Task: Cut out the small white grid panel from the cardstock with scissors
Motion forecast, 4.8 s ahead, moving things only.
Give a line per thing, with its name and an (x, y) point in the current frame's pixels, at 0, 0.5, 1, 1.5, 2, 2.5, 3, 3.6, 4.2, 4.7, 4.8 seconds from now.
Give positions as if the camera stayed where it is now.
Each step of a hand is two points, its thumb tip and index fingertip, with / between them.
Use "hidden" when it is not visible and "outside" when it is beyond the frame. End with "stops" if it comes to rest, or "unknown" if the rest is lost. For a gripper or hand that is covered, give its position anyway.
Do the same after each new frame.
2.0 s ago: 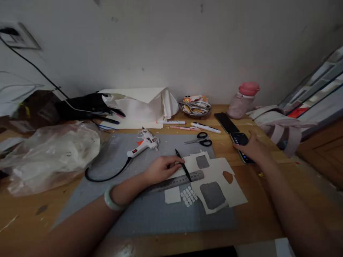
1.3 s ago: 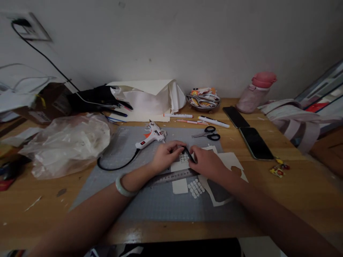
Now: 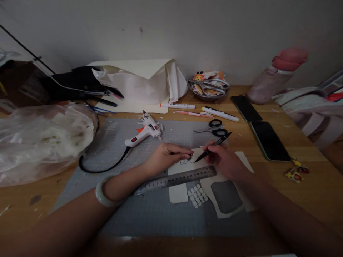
black pen: (213, 147) (213, 148) (209, 149) (231, 142) (233, 155) (224, 173) (213, 177) (215, 173) (212, 178) (210, 184) (210, 184)
right hand: (205, 147)/(204, 150) (206, 141)/(205, 153) (207, 142)/(207, 133) (222, 138)/(217, 137) (229, 154)/(217, 152) (206, 170)/(207, 175) (204, 172)/(199, 175) (202, 170)/(200, 172) (202, 171)/(198, 174) (198, 173)/(194, 176) (198, 173)/(194, 175)

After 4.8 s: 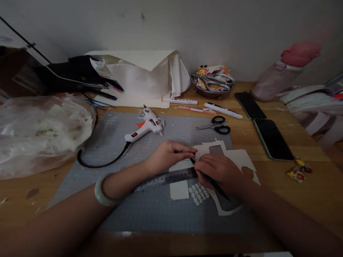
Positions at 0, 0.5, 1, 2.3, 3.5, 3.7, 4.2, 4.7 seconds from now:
black pen: (212, 181) (211, 182) (214, 172) (222, 148) (220, 147) stops
right hand: (200, 170)/(196, 173) (201, 170)/(198, 174) (203, 167)/(201, 170) (208, 151)/(210, 151) (206, 151)/(207, 151) (207, 150)/(207, 150) (206, 151)/(206, 152) (207, 152)/(206, 153)

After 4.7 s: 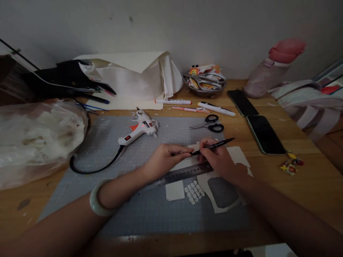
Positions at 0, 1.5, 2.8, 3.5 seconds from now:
black pen: (213, 146) (221, 139) (211, 164) (209, 169)
black pen cap: hidden (177, 138) (179, 137) (184, 151)
left hand: (191, 155)/(195, 153) (177, 139)/(180, 136) (173, 132)/(172, 132) (187, 150)/(181, 153)
right hand: (201, 151)/(200, 152) (209, 141)/(211, 142) (200, 164)/(208, 173) (199, 174)/(210, 177)

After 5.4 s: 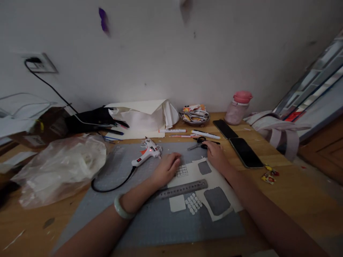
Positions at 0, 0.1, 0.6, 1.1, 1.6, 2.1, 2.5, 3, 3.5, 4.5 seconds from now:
black-handled scissors: (199, 144) (199, 144) (202, 144) (189, 166) (189, 165) (190, 164) (190, 164) (190, 167) (191, 167) (222, 117)
white cardstock with cutouts and drawn grid: (206, 181) (206, 181) (206, 181) (206, 181) (206, 181) (206, 181) (206, 181) (206, 181) (206, 181) (206, 128)
left hand: (178, 159)/(181, 159) (174, 155)/(179, 158) (179, 166)/(181, 167) (191, 197)/(187, 189) (191, 196)/(188, 190) (191, 196)/(191, 193) (191, 195)/(191, 193) (191, 194)/(191, 193) (192, 196)/(191, 192) (196, 193)/(197, 186)
right hand: (208, 150)/(200, 145) (209, 149)/(200, 143) (207, 146)/(202, 144) (195, 171)/(188, 164) (195, 166)/(188, 162) (197, 165)/(190, 160) (195, 165)/(189, 160) (198, 166)/(190, 161) (199, 166)/(191, 163) (213, 122)/(218, 115)

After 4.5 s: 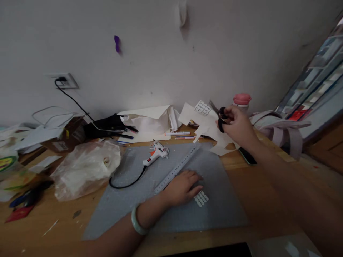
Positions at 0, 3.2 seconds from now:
black-handled scissors: (220, 116) (218, 144)
white cardstock with cutouts and drawn grid: (208, 127) (197, 158)
left hand: (202, 187)/(203, 182) (195, 177)/(188, 154)
right hand: (214, 123)/(218, 116) (204, 154)/(208, 152)

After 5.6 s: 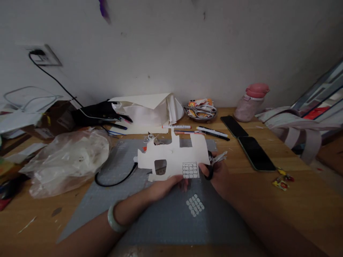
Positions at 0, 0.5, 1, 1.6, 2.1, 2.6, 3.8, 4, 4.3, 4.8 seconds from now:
black-handled scissors: (214, 161) (199, 168) (191, 174) (190, 174) (190, 173) (190, 172) stops
white cardstock with cutouts and drawn grid: (174, 155) (163, 149) (163, 150) (163, 150) (162, 150) (161, 150) (162, 150) (162, 151) stops
left hand: (185, 175)/(185, 189) (173, 160)/(175, 172) (170, 161)/(174, 179) (170, 161)/(174, 178) (170, 162)/(173, 176) (171, 160)/(173, 178) (171, 162)/(174, 176) (171, 163)/(176, 174) (174, 167)/(178, 175) (174, 165)/(177, 174)
right hand: (198, 163)/(204, 160) (194, 172)/(188, 176) (188, 178)/(186, 185) (189, 177)/(183, 186) (188, 175)/(187, 184) (186, 175)/(190, 184) (185, 176)/(195, 184) (186, 175)/(195, 184) (190, 172)/(193, 184) (189, 172)/(192, 183)

